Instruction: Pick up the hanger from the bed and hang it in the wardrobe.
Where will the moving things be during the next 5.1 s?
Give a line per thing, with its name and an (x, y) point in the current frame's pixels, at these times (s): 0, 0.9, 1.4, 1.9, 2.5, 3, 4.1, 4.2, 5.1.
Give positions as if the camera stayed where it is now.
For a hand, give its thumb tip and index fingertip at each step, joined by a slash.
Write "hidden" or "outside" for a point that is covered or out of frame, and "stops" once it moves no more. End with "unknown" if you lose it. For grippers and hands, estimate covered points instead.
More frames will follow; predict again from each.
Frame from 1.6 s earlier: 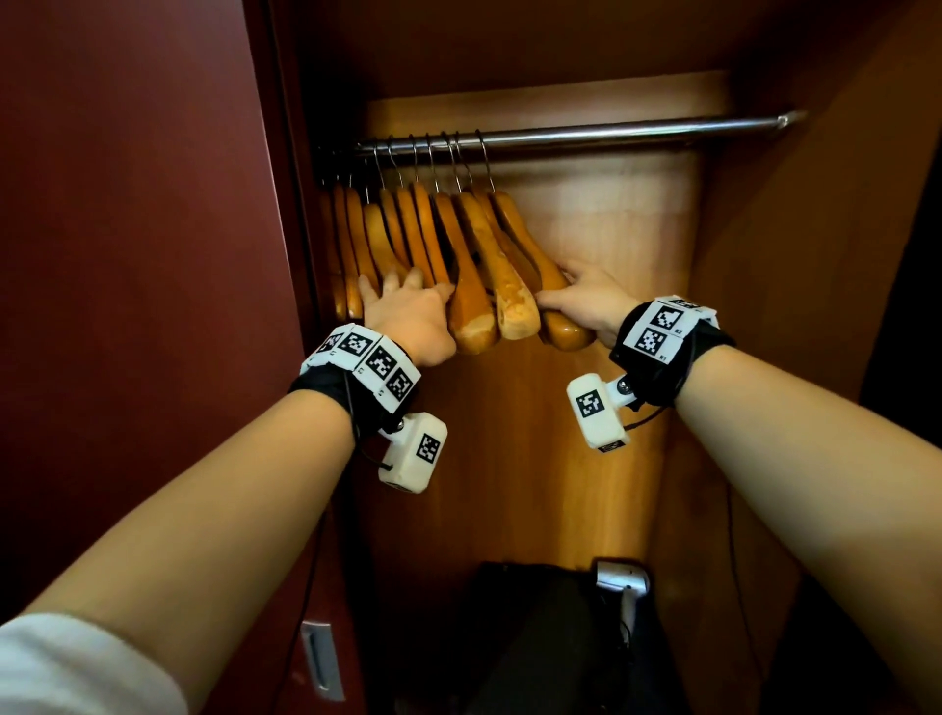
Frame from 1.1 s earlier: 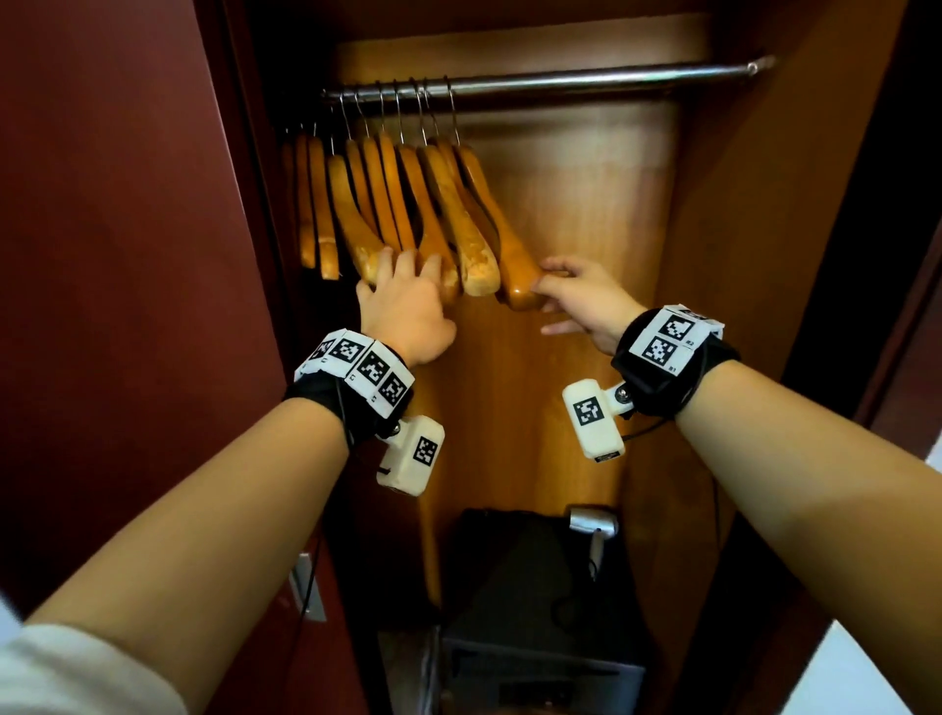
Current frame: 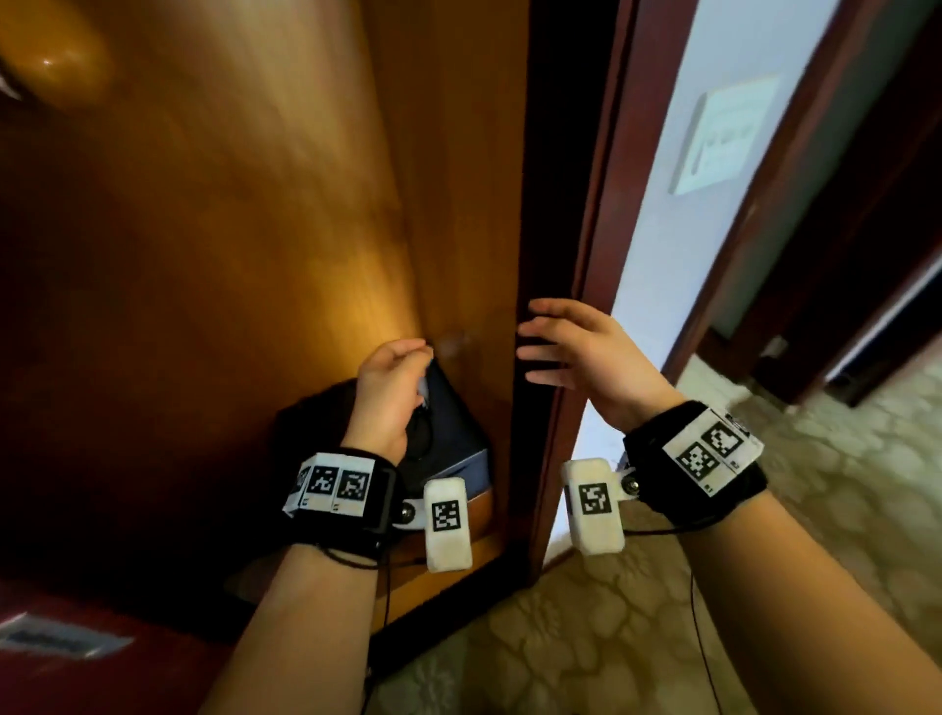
left hand: (428, 351)/(432, 342) outside unknown
right hand: (536, 323)/(529, 307) outside unknown

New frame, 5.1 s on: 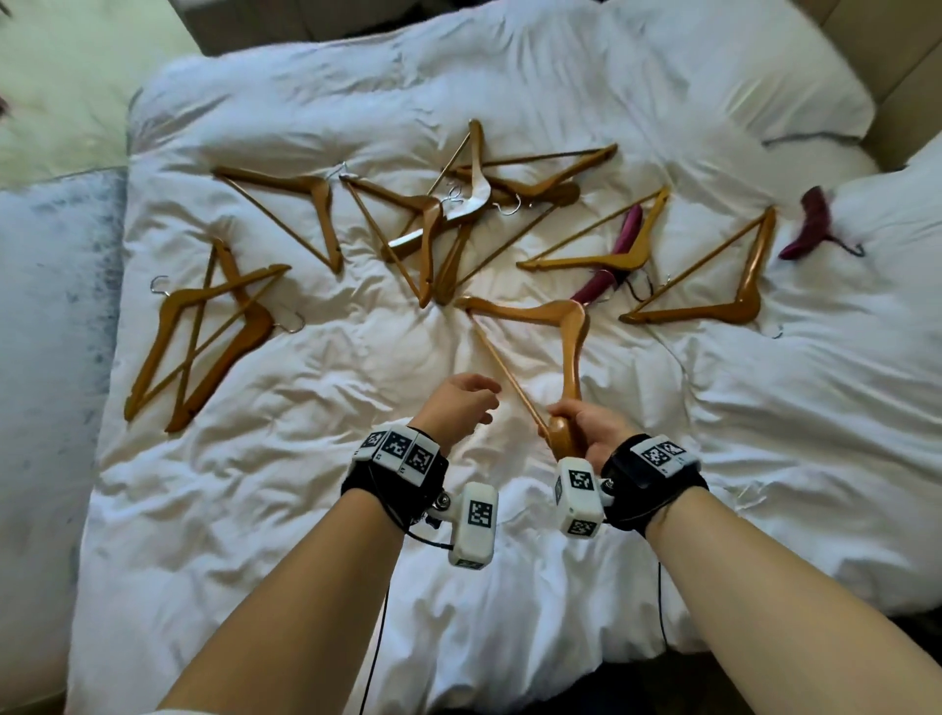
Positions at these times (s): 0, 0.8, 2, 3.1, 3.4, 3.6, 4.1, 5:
wide-shouldered wooden hanger: (542, 346) (469, 360) hidden hidden hidden hidden hidden hidden
left hand: (493, 398)/(503, 388) (436, 311)/(397, 282) unknown
right hand: (547, 414)/(552, 417) (576, 432)/(553, 385) outside unknown

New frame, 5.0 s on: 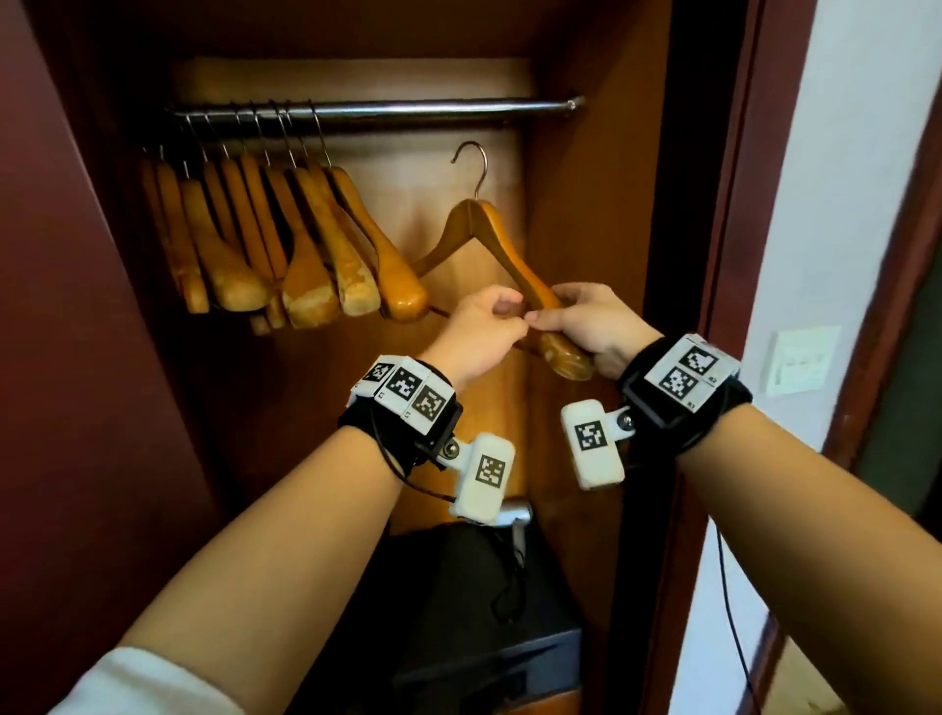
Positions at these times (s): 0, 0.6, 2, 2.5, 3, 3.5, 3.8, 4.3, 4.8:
wide-shouldered wooden hanger: (490, 262) (436, 206) (431, 218) (420, 221) (436, 239) (436, 239) hidden hidden hidden
left hand: (522, 313)/(521, 287) (435, 237)/(438, 221) (436, 260)/(442, 256) (439, 288)/(443, 272) (492, 356)/(502, 334) (675, 524)/(695, 509) outside unknown
right hand: (520, 312)/(536, 297) (463, 253)/(471, 239) (438, 252)/(443, 241) (449, 259)/(448, 264) (520, 340)/(519, 347) (739, 528)/(729, 533) outside unknown

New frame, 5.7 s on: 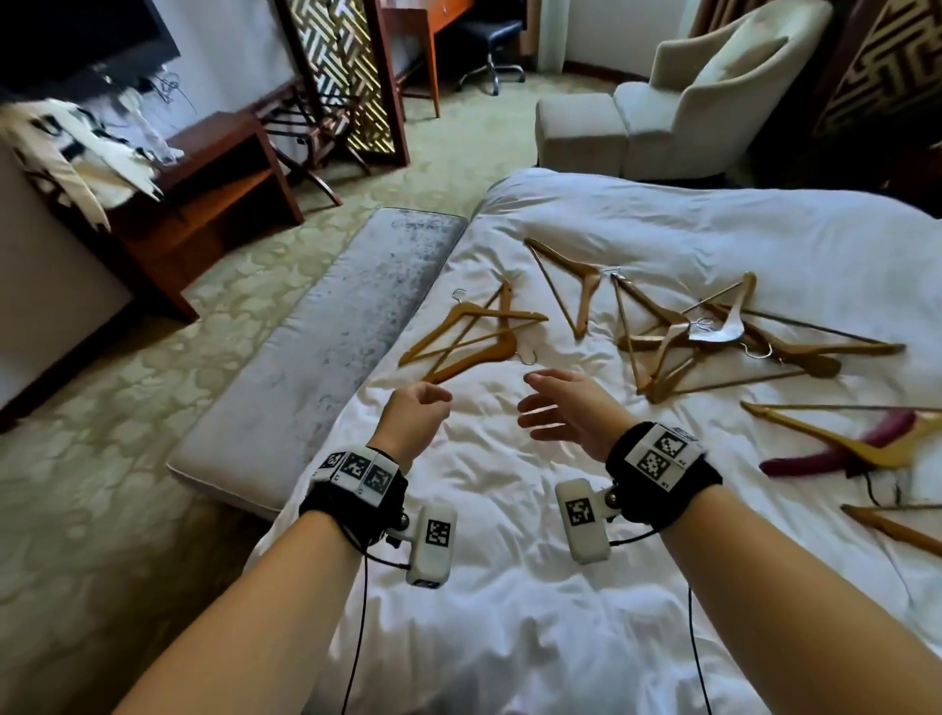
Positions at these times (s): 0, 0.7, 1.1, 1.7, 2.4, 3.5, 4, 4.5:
slim light wooden hanger: (467, 323) (467, 323) (467, 323) (468, 321) (480, 309) (516, 332) (490, 310) (277, 399)
left hand: (441, 405)/(452, 397) (402, 342)/(407, 338) (407, 353)/(406, 348) (414, 362)/(405, 356) (443, 365)/(439, 360) (489, 365)/(495, 361) (507, 357)/(500, 338) (322, 420)/(332, 416)
right hand: (530, 379)/(522, 383) (461, 321)/(457, 326) (451, 338)/(450, 342) (452, 354)/(451, 357) (442, 345)/(448, 347) (517, 397)/(505, 390) (542, 410)/(520, 401) (412, 526)/(381, 515)

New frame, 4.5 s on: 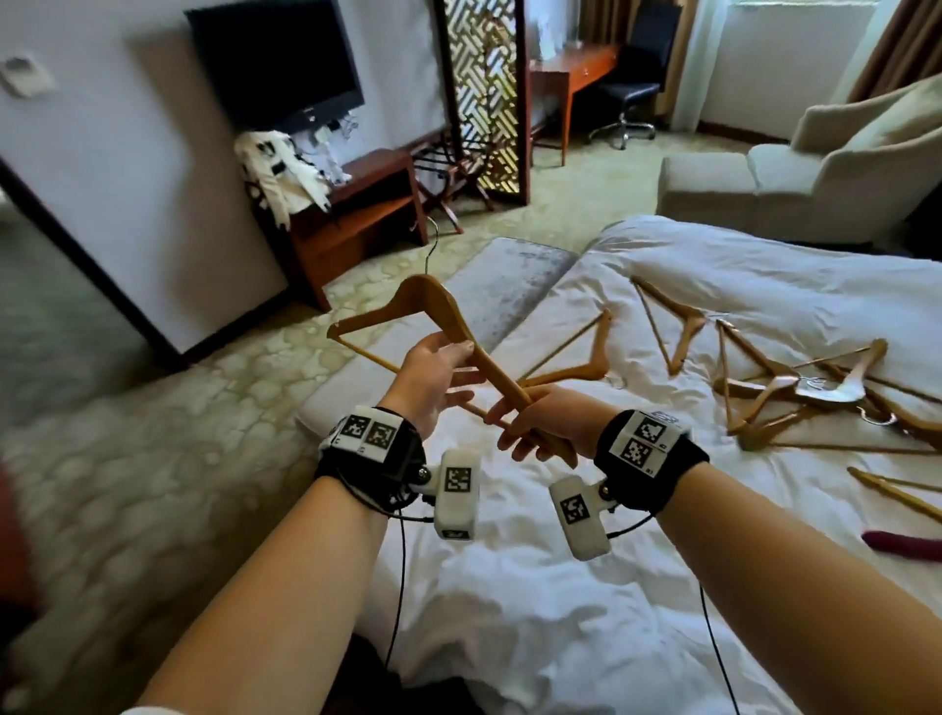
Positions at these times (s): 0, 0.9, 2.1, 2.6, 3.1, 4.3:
slim light wooden hanger: (434, 332) outside hidden hidden hidden hidden
left hand: (470, 342)/(477, 342) outside unknown
right hand: (516, 437)/(495, 423) outside unknown

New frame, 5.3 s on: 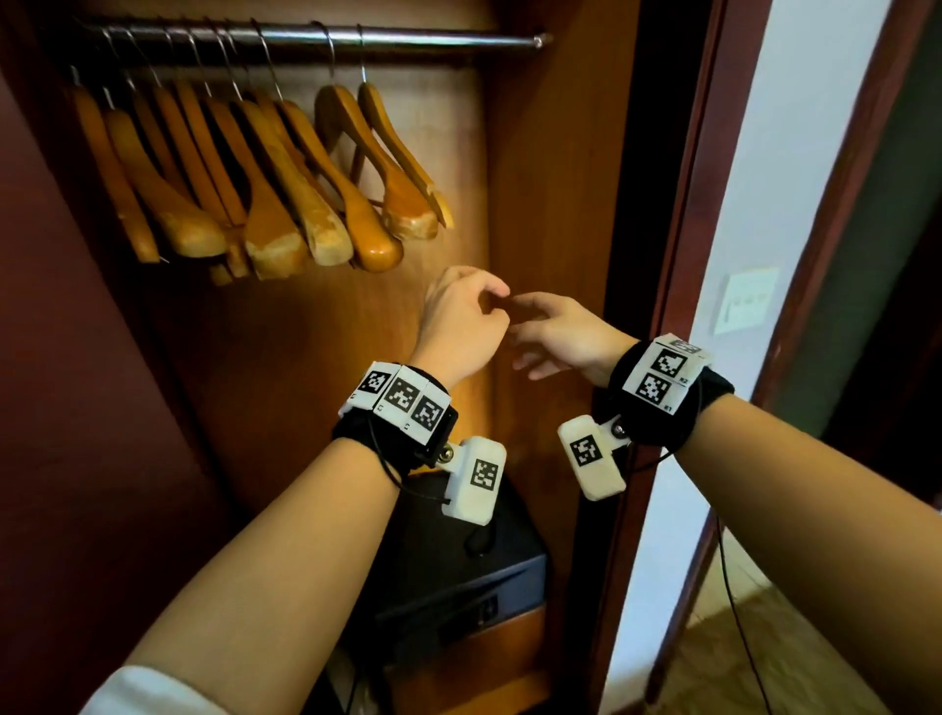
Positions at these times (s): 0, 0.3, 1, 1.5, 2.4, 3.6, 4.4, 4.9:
left hand: (493, 312)/(511, 292) (587, 362)/(606, 348) outside unknown
right hand: (510, 334)/(509, 299) (610, 380)/(607, 351) outside unknown

